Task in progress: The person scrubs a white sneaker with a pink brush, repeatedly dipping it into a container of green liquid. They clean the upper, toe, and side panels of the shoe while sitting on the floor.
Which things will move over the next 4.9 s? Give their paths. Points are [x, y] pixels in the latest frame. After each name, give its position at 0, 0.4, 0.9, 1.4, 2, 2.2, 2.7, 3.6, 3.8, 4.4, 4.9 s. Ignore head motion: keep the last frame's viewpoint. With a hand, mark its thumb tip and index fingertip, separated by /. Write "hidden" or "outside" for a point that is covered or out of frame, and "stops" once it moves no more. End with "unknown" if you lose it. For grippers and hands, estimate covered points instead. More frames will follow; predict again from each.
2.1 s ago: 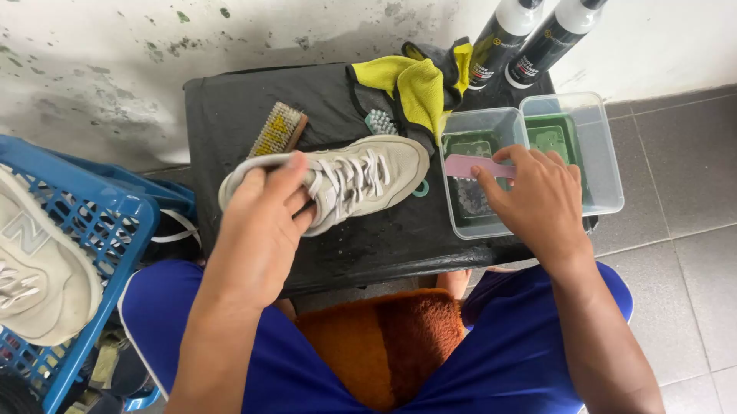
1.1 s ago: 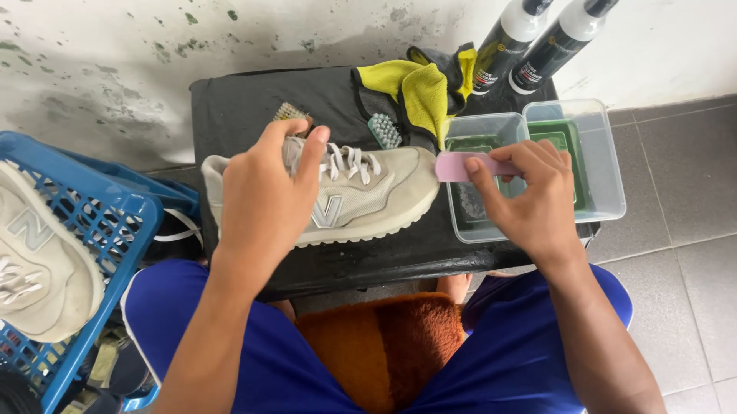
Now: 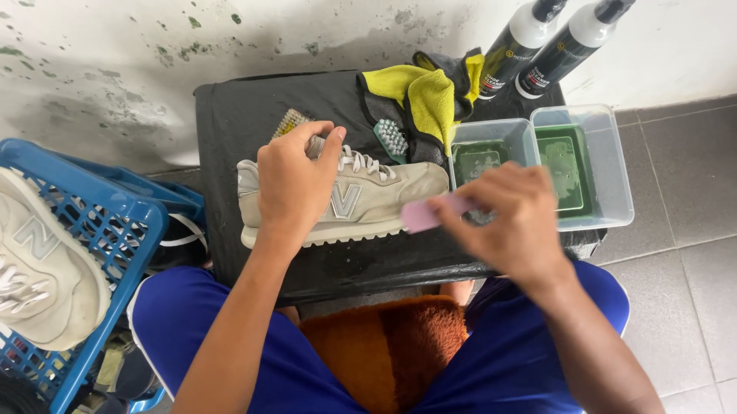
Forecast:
pink brush: [440, 209] [465, 185] [502, 161] [468, 181] [406, 208] [435, 190] [386, 215] [415, 195] [392, 204] [421, 193] [394, 209]
left hand: [342, 132]/[332, 129] [343, 130]/[332, 127] [354, 134]/[325, 109] [361, 145]/[323, 106] [362, 151]/[325, 101] [362, 150]/[323, 99] [361, 148]/[325, 99] [360, 149]/[328, 105] [360, 147]/[329, 103] [362, 149]/[332, 108] [361, 149]/[332, 109]
right hand: [437, 201]/[459, 211] [462, 175]/[485, 184] [504, 160]/[525, 164] [470, 179]/[487, 178] [409, 204]/[432, 208] [438, 188]/[457, 187] [391, 212]/[408, 208] [418, 192]/[436, 194] [397, 200]/[415, 199] [422, 190]/[440, 191] [397, 203]/[413, 201]

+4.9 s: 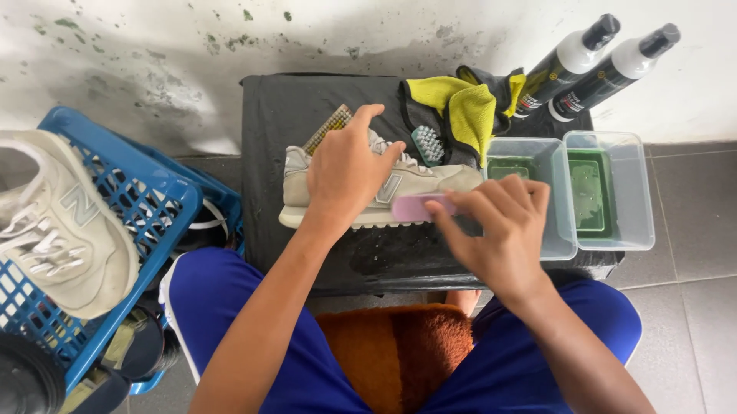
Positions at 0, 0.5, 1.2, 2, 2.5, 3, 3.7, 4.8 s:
pink brush: [431, 207] [446, 199] [448, 198] [474, 188] [478, 188] [465, 192] [465, 191] [485, 189]
right hand: [434, 201]/[450, 201] [449, 195]/[464, 197] [449, 193]/[462, 196] [474, 186]/[490, 188] [479, 182]/[487, 183] [467, 190]/[479, 186] [467, 190]/[476, 185] [486, 182]/[489, 187]

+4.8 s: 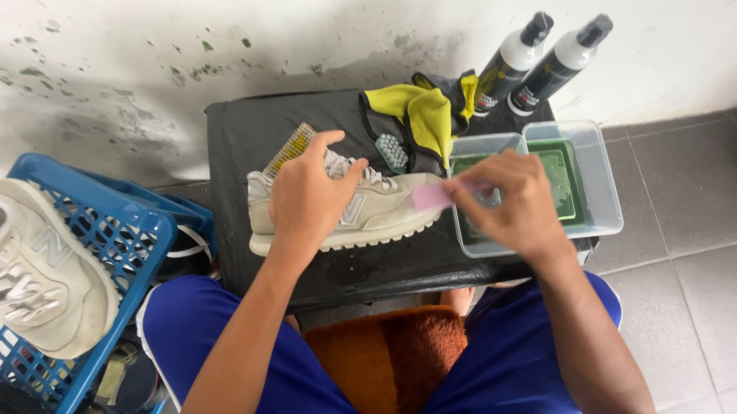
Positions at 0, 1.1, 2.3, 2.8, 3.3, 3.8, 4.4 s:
pink brush: [449, 191] [456, 189] [456, 194] [465, 189] [463, 190] [442, 208] [450, 196]
right hand: [449, 184]/[454, 188] [458, 185]/[466, 187] [457, 191]/[466, 188] [467, 184]/[471, 180] [464, 185]/[470, 184] [442, 204]/[449, 201] [452, 190]/[459, 189]

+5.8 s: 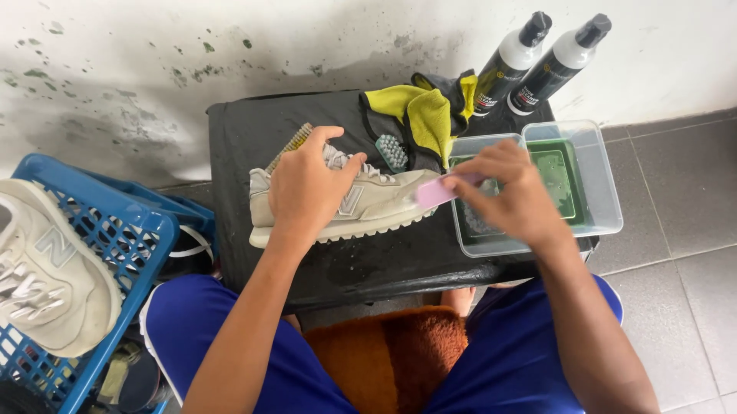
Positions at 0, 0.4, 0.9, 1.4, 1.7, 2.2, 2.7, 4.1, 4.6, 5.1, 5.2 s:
pink brush: [449, 186] [435, 198] [463, 175] [447, 189] [458, 181] [439, 195] [464, 171] [454, 183] [436, 196] [421, 204] [441, 194]
right hand: [446, 187]/[450, 179] [434, 196]/[440, 185] [463, 174]/[470, 168] [446, 186]/[464, 183] [459, 180]/[472, 182] [442, 191]/[461, 193] [463, 164]/[489, 176] [454, 180]/[475, 184] [438, 194]/[457, 196] [421, 201]/[447, 204] [445, 190]/[466, 192]

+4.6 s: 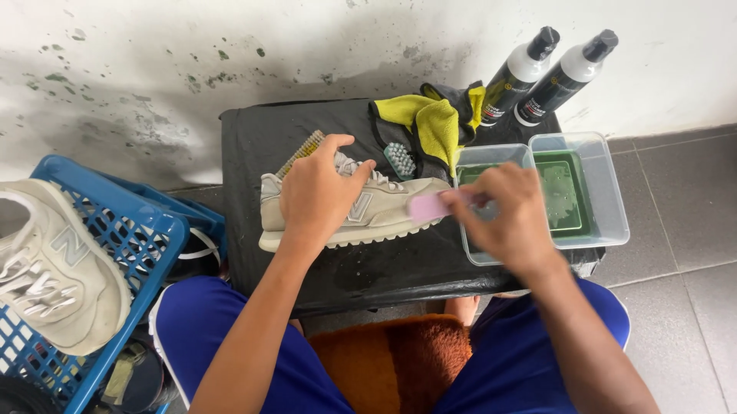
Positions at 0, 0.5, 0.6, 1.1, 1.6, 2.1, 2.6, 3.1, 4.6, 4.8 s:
pink brush: [443, 202] [428, 210] [449, 200] [436, 201] [408, 217] [431, 204] [405, 214] [410, 211] [445, 197] [436, 205]
right hand: [445, 201]/[464, 203] [428, 207]/[454, 211] [452, 197]/[473, 199] [438, 197]/[458, 201] [409, 211]/[434, 215] [431, 200]/[456, 207] [405, 208]/[428, 215] [411, 206]/[430, 214] [448, 193]/[463, 197] [438, 198]/[454, 206]

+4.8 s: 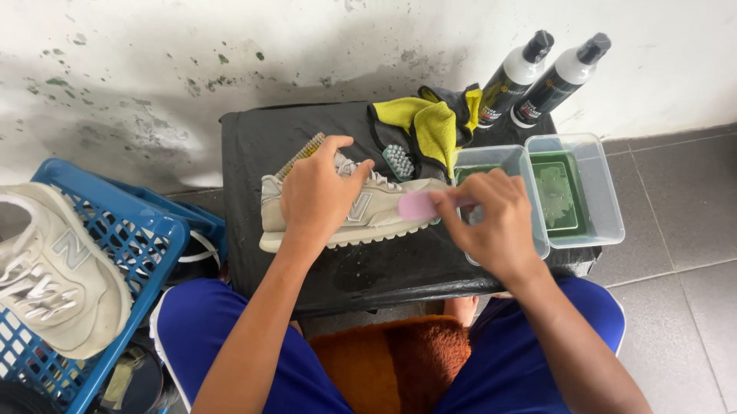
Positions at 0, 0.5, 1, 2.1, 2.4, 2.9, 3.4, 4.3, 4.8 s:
pink brush: [434, 202] [460, 188] [462, 190] [438, 203] [444, 199] [417, 212] [396, 221] [435, 205] [455, 196]
right hand: [436, 196]/[453, 204] [462, 184]/[475, 190] [461, 185]/[473, 190] [439, 198]/[453, 200] [447, 194]/[460, 200] [417, 203]/[438, 212] [397, 216]/[419, 221] [436, 200]/[456, 204] [455, 190]/[471, 197]

